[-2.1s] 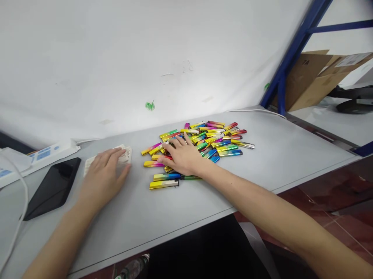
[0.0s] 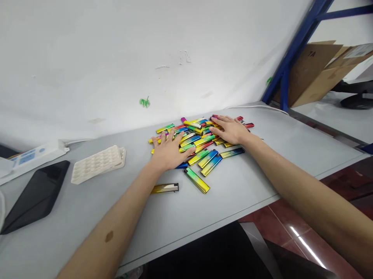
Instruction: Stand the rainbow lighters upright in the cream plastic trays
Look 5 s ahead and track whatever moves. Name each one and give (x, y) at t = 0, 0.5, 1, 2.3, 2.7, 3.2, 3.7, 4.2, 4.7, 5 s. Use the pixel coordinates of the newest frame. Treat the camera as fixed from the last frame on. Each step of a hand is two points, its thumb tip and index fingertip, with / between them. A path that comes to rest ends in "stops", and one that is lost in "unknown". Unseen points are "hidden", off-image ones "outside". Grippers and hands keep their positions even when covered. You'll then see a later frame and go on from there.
cream plastic tray: (96, 164) (96, 164) (96, 164) (102, 160) (104, 157) (172, 188) (170, 183) stops
green and gold lighter: (197, 180) (196, 178) (197, 171) (195, 169) (195, 169) (195, 169) (195, 169) (196, 169) (196, 156) (210, 135)
blue and gold lighter: (177, 167) hidden hidden (171, 160) stops
left hand: (194, 146)/(182, 132) (205, 181)/(189, 152) (201, 168)/(190, 146) (122, 150)/(110, 142) (128, 153)/(108, 143) (201, 205)/(191, 172) (200, 189)/(189, 167) (169, 163)/(169, 163) (170, 166)/(173, 168) (169, 166)/(174, 169)
right hand: (210, 128)/(211, 119) (204, 138)/(207, 123) (196, 148)/(201, 124) (206, 129)/(206, 120) (205, 131)/(205, 122) (203, 132)/(203, 123) (199, 138)/(197, 127) (199, 189)/(183, 161) (194, 174)/(186, 145) (202, 137)/(200, 131)

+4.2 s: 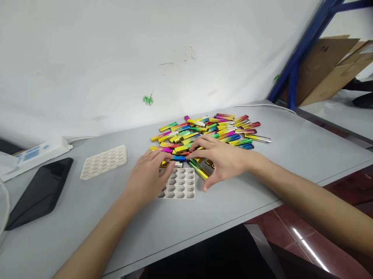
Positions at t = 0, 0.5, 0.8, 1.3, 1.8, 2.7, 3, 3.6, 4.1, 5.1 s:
green and gold lighter: (199, 168) (199, 155) (214, 133) (221, 130) (222, 131) (224, 127) (221, 128) (223, 129) (227, 124) (223, 123)
silver and gold lighter: (172, 165) (172, 165) (172, 165) (172, 165) (170, 165) (156, 161) stops
blue and gold lighter: (174, 158) (174, 158) (174, 158) (174, 158) (174, 158) (161, 156) stops
left hand: (171, 162)/(172, 162) (173, 165)/(175, 167) (172, 165)/(176, 168) (174, 166)/(176, 168) (160, 164)/(172, 165) (152, 160)/(158, 163) (153, 159)/(158, 162) (155, 158)/(159, 162) stops
right hand: (202, 189)/(186, 160) (198, 173)/(189, 144) (206, 136)/(204, 129) (217, 119)/(216, 121) (212, 122)/(214, 116) (221, 105)/(219, 129) (218, 109)/(216, 128) (218, 111)/(217, 130) (233, 98)/(219, 126) (220, 106)/(217, 125)

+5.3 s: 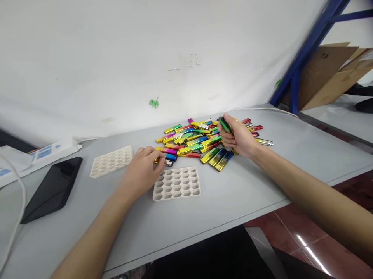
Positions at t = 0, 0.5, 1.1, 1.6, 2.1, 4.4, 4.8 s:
green and gold lighter: (226, 126) (233, 124) (233, 124) (215, 139) (163, 160) (158, 166) (158, 166)
silver and gold lighter: (163, 162) (163, 161) (162, 162) (162, 161) hidden (190, 135) (188, 141)
left hand: (163, 158)/(164, 162) (163, 158)/(164, 162) (160, 163)/(165, 163) (160, 163)/(164, 164) (155, 161)/(157, 168) (158, 161)/(164, 157) (157, 161)/(165, 155)
right hand: (223, 110)/(223, 130) (232, 106)/(237, 129) (230, 108)/(236, 130) (206, 131)/(211, 140) (151, 162)/(161, 155) (185, 122)/(193, 144) (182, 129)/(190, 151)

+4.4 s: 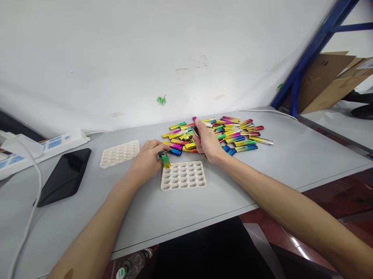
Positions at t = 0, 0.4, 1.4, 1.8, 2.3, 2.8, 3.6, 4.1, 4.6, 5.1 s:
silver and gold lighter: (196, 132) (194, 137) (176, 156) (174, 159) stops
blue and gold lighter: (173, 151) (173, 151) (170, 145) (169, 142) (188, 134) (192, 130) (195, 136) (194, 139) (182, 150) (182, 157)
left hand: (164, 155)/(170, 152) (163, 155)/(171, 150) (157, 154)/(164, 152) (162, 142)/(165, 145) (165, 143)/(170, 142) (157, 158)/(171, 149) stops
right hand: (193, 119)/(199, 140) (190, 125)/(197, 146) (168, 157)/(172, 151) (175, 142)/(174, 143) (187, 125)/(190, 130) (187, 127)/(190, 133) (192, 124)/(197, 145) (190, 125)/(197, 147) (175, 144)/(178, 142) (177, 147)/(181, 153)

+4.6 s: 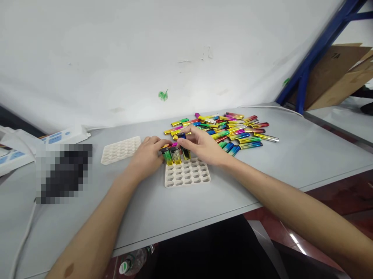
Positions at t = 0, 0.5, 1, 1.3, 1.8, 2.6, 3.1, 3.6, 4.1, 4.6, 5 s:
blue and gold lighter: (184, 146) (184, 154) (184, 155) (184, 155) (184, 155) (184, 155) (184, 155) (184, 155) (181, 150) stops
pink and gold lighter: (171, 145) (171, 145) (173, 142) (171, 139) (201, 127) (201, 129) (199, 132) (196, 136) (189, 147) stops
left hand: (159, 154)/(171, 145) (159, 155)/(171, 144) (164, 144)/(169, 140) (165, 135)/(162, 131) (167, 140)/(168, 142) (161, 153)/(170, 146) (161, 153)/(170, 146) (183, 152)/(181, 144) (179, 152)/(176, 147) stops
right hand: (177, 140)/(180, 138) (178, 143)/(183, 150) (183, 133)/(182, 133) (176, 142)/(177, 146) (198, 109)/(200, 120) (194, 116)/(203, 138) (193, 117)/(201, 140) (187, 120)/(189, 138) (181, 139)/(184, 140) (181, 137)/(185, 144) (183, 138)/(187, 143)

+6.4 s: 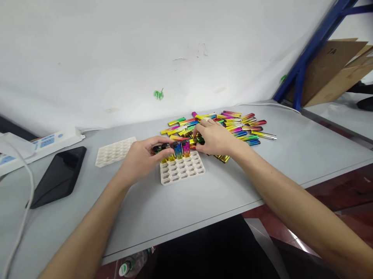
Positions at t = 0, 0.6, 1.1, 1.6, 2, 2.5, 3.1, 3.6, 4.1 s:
cream plastic tray: (182, 167) (181, 168) (181, 168) (181, 167) (180, 168) (181, 168) (174, 166) (174, 166) (172, 163)
green and gold lighter: (159, 153) (159, 154) (159, 154) (158, 154) (158, 154) (159, 155) (153, 151) (152, 151) (149, 150)
silver and gold lighter: (168, 152) (168, 153) (168, 152) (168, 152) (167, 152) (168, 152) (162, 150) (162, 150) (159, 149)
blue and gold lighter: (178, 150) (176, 151) (177, 151) (176, 150) (176, 151) (177, 151) (171, 148) (170, 148) (168, 146)
pink and gold lighter: (186, 148) (185, 149) (185, 148) (185, 149) (185, 149) (185, 149) (180, 147) (179, 147) (176, 144)
green and gold lighter: (197, 136) (191, 131) (203, 118) (207, 120) (203, 124) (198, 128) (188, 141) (187, 145) (184, 142)
left hand: (174, 149)/(172, 145) (173, 149)/(170, 144) (174, 152)/(170, 146) (177, 157)/(166, 160) (178, 158)/(166, 158) (176, 160)/(164, 155) (171, 158)/(158, 152) (170, 158)/(158, 152) (168, 156)/(155, 154)
right hand: (195, 145)/(195, 138) (192, 133)/(196, 136) (197, 110)/(204, 121) (205, 100)/(207, 125) (201, 106)/(204, 130) (195, 113)/(191, 130) (182, 141)/(196, 138) (190, 123)/(198, 140) (196, 143)/(201, 139)

